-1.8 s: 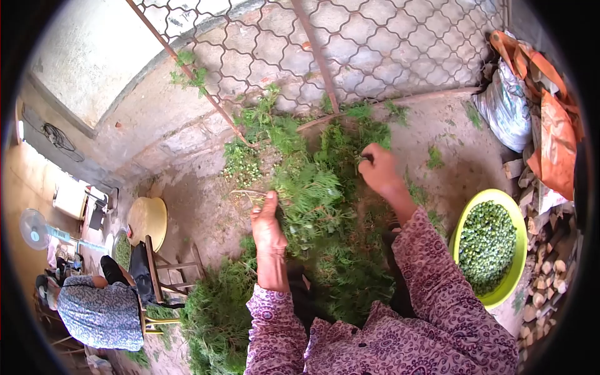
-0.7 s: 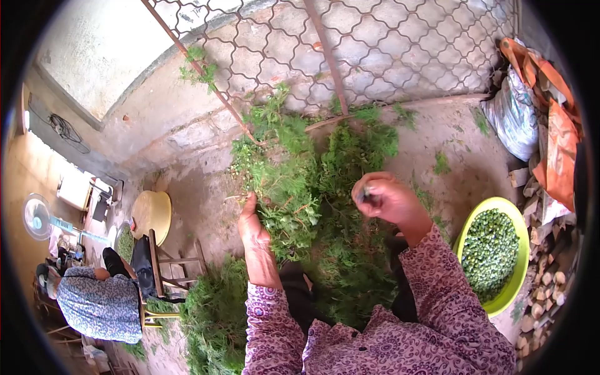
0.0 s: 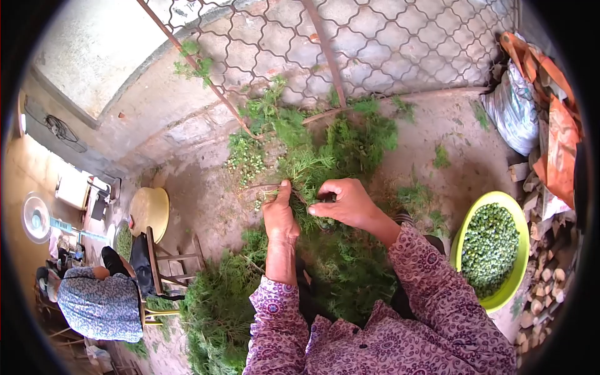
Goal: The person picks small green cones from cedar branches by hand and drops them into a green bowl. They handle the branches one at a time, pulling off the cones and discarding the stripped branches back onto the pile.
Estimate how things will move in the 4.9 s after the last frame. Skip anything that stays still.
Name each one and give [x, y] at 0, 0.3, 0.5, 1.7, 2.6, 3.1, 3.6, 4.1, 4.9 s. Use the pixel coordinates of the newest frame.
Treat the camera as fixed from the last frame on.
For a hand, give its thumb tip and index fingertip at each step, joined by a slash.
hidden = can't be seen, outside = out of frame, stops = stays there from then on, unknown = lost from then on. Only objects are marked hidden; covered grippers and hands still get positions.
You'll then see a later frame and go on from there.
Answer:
cedar branch with green cones: [309, 192] [307, 193] [299, 194] [296, 204] [311, 196] [314, 203] [292, 204] [298, 194] [298, 239]
handful of small green cones: hidden hidden hidden hidden [323, 203] [339, 199] [357, 194] hidden hidden
left hand: [285, 182]/[286, 178] [275, 181]/[281, 178] [262, 183]/[269, 180] [245, 189]/[252, 185] [281, 183]/[285, 179] [284, 184]/[290, 179] [253, 185]/[260, 188] [257, 182]/[271, 190] [248, 202]/[288, 207]
right hand: [315, 207]/[323, 199] [317, 212]/[321, 204] [329, 213]/[331, 213] [342, 195]/[339, 196] [318, 211]/[321, 199] [319, 212]/[321, 212] [354, 176]/[352, 180] [336, 188]/[334, 191] [324, 227]/[338, 220]

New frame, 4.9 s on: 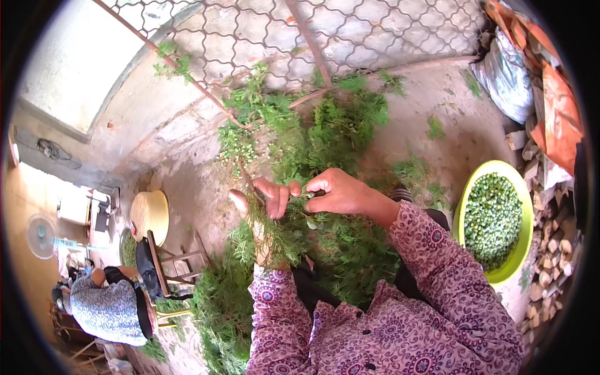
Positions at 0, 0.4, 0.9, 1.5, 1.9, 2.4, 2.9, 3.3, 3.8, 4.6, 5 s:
cedar branch with green cones: [284, 225] [283, 219] [287, 222] [279, 232] [287, 227] [308, 199] [311, 173] [313, 170] [304, 171] [292, 169] [299, 167]
handful of small green cones: hidden [332, 172] hidden hidden hidden hidden hidden [368, 159] [317, 183] [329, 189] [311, 190]
left hand: [229, 193]/[268, 194] [221, 193]/[259, 194] [240, 185]/[277, 192] [226, 198]/[274, 202] [235, 199]/[283, 194] [306, 181]/[295, 162] [311, 176]/[313, 172] [277, 169]/[282, 172] [276, 167]/[280, 170] [262, 169]/[266, 174] [279, 164]/[282, 175]
right hand: [311, 210]/[326, 201] [324, 186]/[322, 180] [319, 191]/[325, 185] [310, 182]/[306, 182] [310, 205]/[313, 198] [321, 182]/[331, 188] [326, 169]/[335, 176] [355, 137]/[355, 139] [312, 195]/[313, 178] [321, 178]/[317, 178] [304, 200]/[304, 185]

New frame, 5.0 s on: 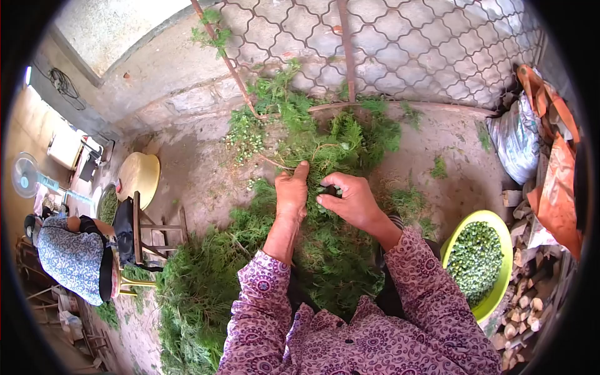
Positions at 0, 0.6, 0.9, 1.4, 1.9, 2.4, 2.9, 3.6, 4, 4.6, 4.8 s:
cedar branch with green cones: [323, 167] [313, 169] [314, 164] [321, 163] [311, 162] [310, 152] [332, 160] [336, 163] [290, 149] [315, 158] [315, 160]
handful of small green cones: [330, 191] [394, 182] [424, 177] hidden hidden hidden hidden hidden hidden hidden hidden
handful of small green cones: hidden hidden hidden hidden hidden [352, 195] hidden hidden [341, 214] hidden hidden
left hand: [304, 159]/[302, 170] [284, 157]/[287, 162] [279, 155]/[286, 157] [287, 158]/[296, 157] [275, 157]/[284, 155] [275, 153]/[283, 151] [298, 157]/[310, 156] [298, 161]/[312, 162] [266, 162]/[278, 158] [284, 163]/[296, 159] [282, 163]/[295, 158]
right hand: [322, 199]/[325, 185] [343, 192]/[340, 194] [428, 160]/[423, 159] [472, 217]/[481, 206] [333, 189]/[331, 168] [356, 199]/[349, 198] [345, 168]/[340, 176] [329, 186]/[329, 177] [337, 206]/[331, 207] [331, 189]/[327, 186] [329, 191]/[326, 189]

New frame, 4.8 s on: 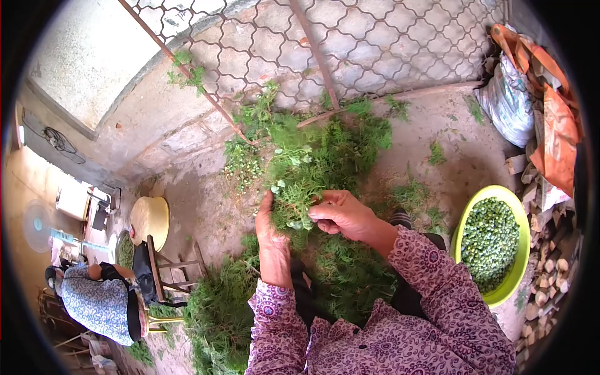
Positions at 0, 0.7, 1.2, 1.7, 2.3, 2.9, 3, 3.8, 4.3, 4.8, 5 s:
cedar branch with green cones: [296, 183] [284, 178] [283, 180] [283, 178] [288, 182] [290, 179] [292, 181] [285, 178] [279, 177] [302, 176] [303, 174]
left hand: [269, 191]/[280, 184] [260, 193]/[271, 186] [255, 194]/[267, 187] [255, 196]/[267, 188] [259, 200]/[272, 192] [262, 195]/[275, 187] [266, 196]/[280, 188] [257, 196]/[271, 190] [252, 196]/[264, 191] [269, 195]/[284, 190] [269, 196]/[287, 191]
right hand: [312, 212]/[310, 210] [311, 221]/[311, 221] [308, 223]/[312, 229] [311, 223]/[310, 218] [304, 222]/[304, 221] [300, 226]/[302, 221] [300, 224]/[302, 221] [311, 204]/[303, 217] [312, 233]/[307, 234] [304, 219]/[304, 225] [307, 223]/[313, 227]

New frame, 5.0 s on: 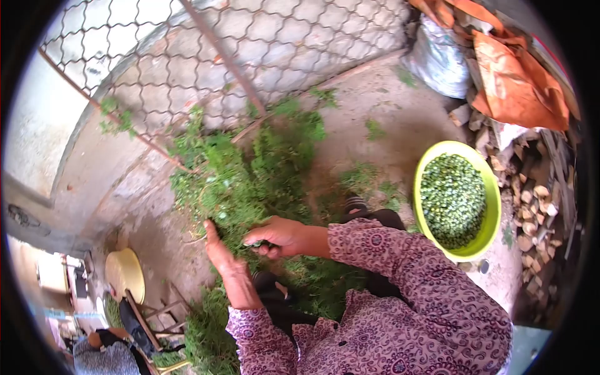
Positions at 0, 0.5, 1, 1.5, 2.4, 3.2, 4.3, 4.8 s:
cedar branch with green cones: [232, 192] [233, 193] [252, 208] [238, 208] [254, 211] [244, 204] [243, 209] [242, 211]
left hand: [207, 222]/[223, 213] [212, 221]/[221, 213] [219, 226]/[232, 220] [210, 215]/[219, 219] [239, 206]/[243, 205] [224, 220]/[233, 212] [239, 224]/[241, 221] [238, 228]/[239, 224]
right hand: [246, 239]/[253, 241] [355, 211]/[354, 212] [446, 195]/[449, 194] [249, 219]/[251, 201] [269, 217]/[276, 225] [247, 214]/[249, 208] [252, 228]/[252, 225] [250, 233]/[252, 227]

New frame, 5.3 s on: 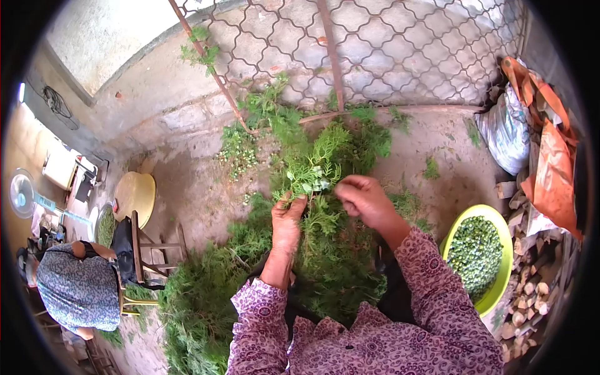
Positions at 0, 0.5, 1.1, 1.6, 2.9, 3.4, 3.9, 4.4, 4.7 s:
cedar branch with green cones: [313, 182] [333, 194] [318, 192] [339, 206] [332, 197] [334, 198] [328, 193] [328, 189] [334, 189]
handful of small green cones: hidden hidden hidden [389, 164] hidden hidden [377, 177] [356, 182] hidden
left hand: [301, 195]/[300, 192] [320, 211]/[321, 203] [313, 208]/[316, 201] [326, 216]/[328, 207] [320, 206]/[326, 209] [338, 215]/[337, 211] [331, 211]/[327, 205] [335, 206]/[333, 201] [337, 207]/[335, 203]
right hand: [336, 194]/[335, 197] [337, 195]/[336, 198] [344, 180]/[344, 178] [393, 145]/[385, 151] [353, 181]/[351, 179] [348, 206]/[350, 199] [374, 158]/[371, 165] [347, 186]/[351, 182] [353, 181]/[355, 181]

